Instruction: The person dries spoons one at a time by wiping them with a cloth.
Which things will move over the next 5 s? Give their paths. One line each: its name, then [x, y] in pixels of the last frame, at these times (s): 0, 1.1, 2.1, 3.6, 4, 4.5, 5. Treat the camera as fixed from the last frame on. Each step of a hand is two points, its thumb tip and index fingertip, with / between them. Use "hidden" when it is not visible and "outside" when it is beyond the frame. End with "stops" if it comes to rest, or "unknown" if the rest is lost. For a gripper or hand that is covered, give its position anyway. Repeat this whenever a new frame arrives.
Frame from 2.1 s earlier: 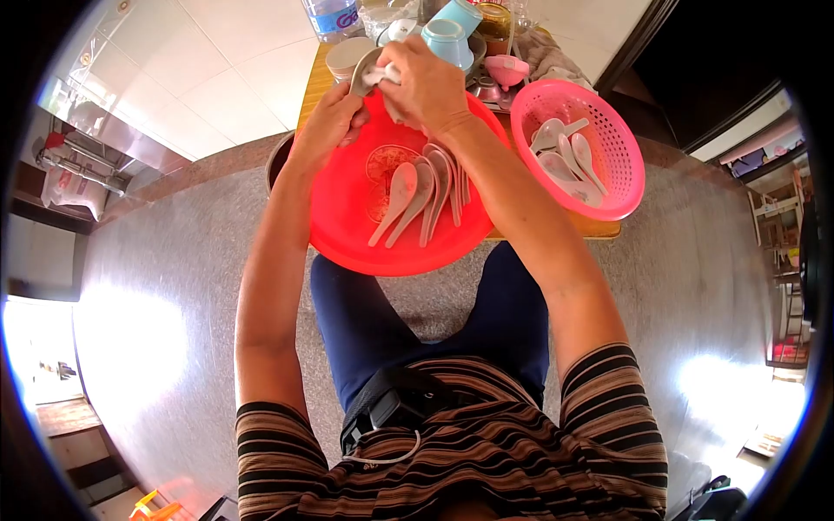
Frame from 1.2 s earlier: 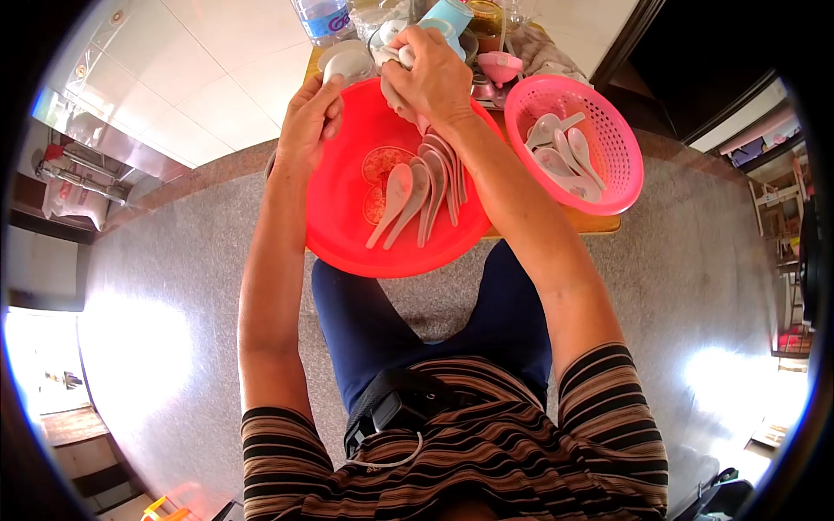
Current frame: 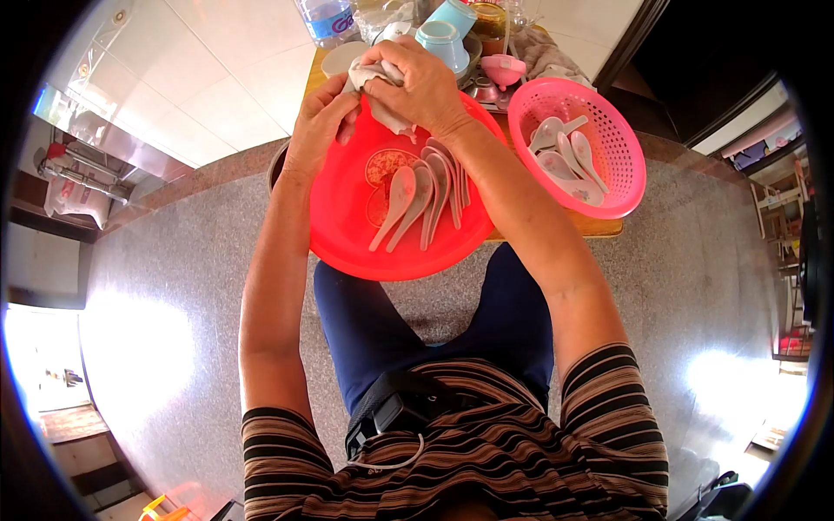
white ceramic soup spoon: [351, 86] [350, 89] [350, 77] [349, 72] [342, 88] [347, 95] [351, 103]
white wiping cloth: [383, 89] [376, 91] [405, 57] [397, 62] [378, 75] [373, 86] [376, 89]
left hand: [357, 94]/[368, 76] [348, 96]/[365, 85] [346, 92]/[360, 76] [344, 74]/[362, 99] [335, 80]/[344, 106] [344, 86]/[356, 111] [351, 88]/[360, 117]
right hand: [368, 80]/[371, 62] [358, 91]/[358, 74] [393, 58]/[389, 40] [380, 53]/[382, 44] [373, 83]/[373, 63] [361, 94]/[363, 77] [366, 97]/[368, 80]

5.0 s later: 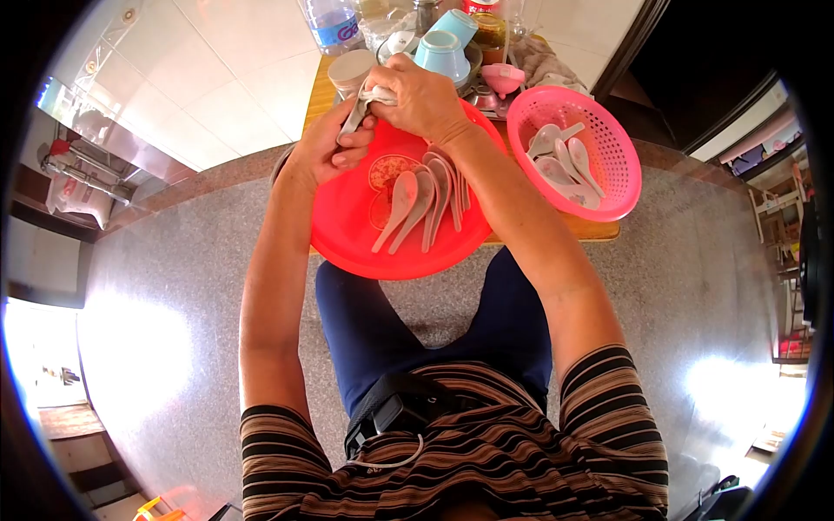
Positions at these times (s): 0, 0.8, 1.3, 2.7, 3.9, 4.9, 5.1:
white ceramic soup spoon: [358, 108] [394, 158] [390, 146] [374, 91] [356, 88] [353, 93] [362, 91]
white wiping cloth: [382, 95] [404, 68] [405, 65] [409, 71] [399, 68] [378, 92] [394, 77]
left hand: [358, 94]/[366, 122] [380, 168]/[386, 155] [382, 152]/[387, 155] [377, 100]/[383, 91] [347, 81]/[360, 112] [346, 88]/[348, 117] [353, 88]/[353, 119]
right hand: [372, 103]/[374, 86] [389, 73]/[401, 53] [391, 71]/[401, 52] [395, 62]/[397, 57] [385, 70]/[395, 50] [368, 96]/[368, 86] [384, 77]/[389, 67]

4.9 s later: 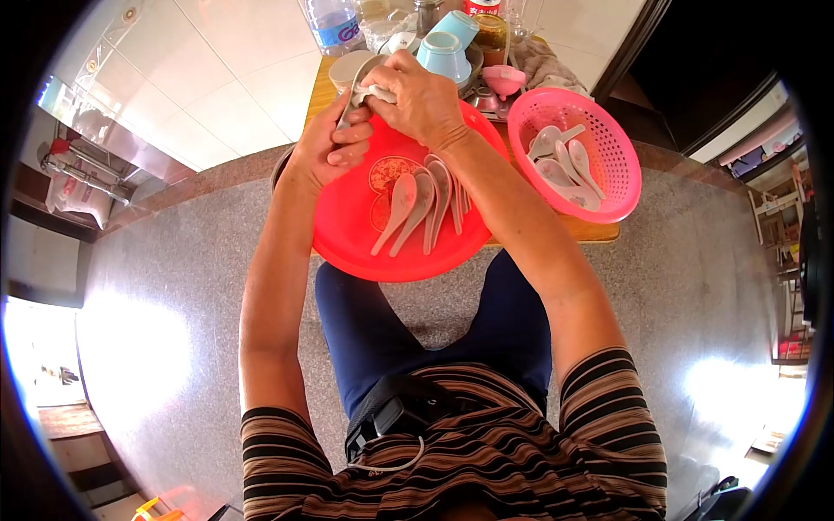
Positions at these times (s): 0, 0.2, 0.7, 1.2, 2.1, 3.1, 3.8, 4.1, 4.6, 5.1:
white ceramic soup spoon: [354, 94] [363, 92] [363, 92] [363, 90] [354, 85] [363, 88] [365, 103] [382, 106] [374, 106] [368, 109]
white wiping cloth: [379, 92] [395, 78] [393, 78] [392, 78] [399, 67] [400, 75] [385, 83] [402, 75] [393, 83] [387, 97]
left hand: [347, 89]/[350, 118] [355, 89]/[354, 120] [355, 88]/[354, 119] [354, 88]/[354, 120] [355, 83]/[371, 100] [376, 94]/[379, 101] [382, 110]/[383, 118] [384, 122]/[382, 106] [380, 117]/[366, 102] [378, 117]/[369, 99]
right hand: [369, 97]/[369, 86] [385, 78]/[391, 68] [385, 81]/[392, 70] [384, 79]/[389, 67] [387, 73]/[398, 58] [391, 70]/[395, 57] [372, 90]/[376, 67] [388, 75]/[399, 64] [383, 92]/[390, 72] [381, 101]/[384, 87]

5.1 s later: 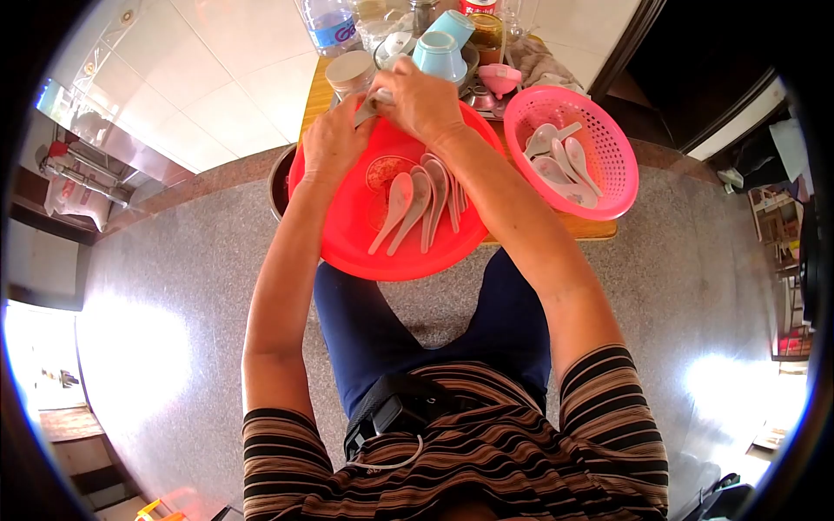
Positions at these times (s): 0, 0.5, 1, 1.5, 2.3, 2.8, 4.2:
white wiping cloth: [383, 96] [381, 102] [381, 101] [380, 86] [401, 73] [392, 79] [394, 81]
left hand: [374, 116]/[365, 99] [372, 117]/[361, 100] [371, 115]/[362, 100] [370, 101]/[366, 111] [386, 111]/[384, 103] [380, 109]/[375, 109] [375, 109]/[373, 117]
right hand: [378, 100]/[380, 87] [377, 105]/[378, 88] [378, 110]/[376, 92] [374, 85]/[381, 71] [394, 66]/[399, 56] [380, 79]/[384, 62] [381, 84]/[387, 65]

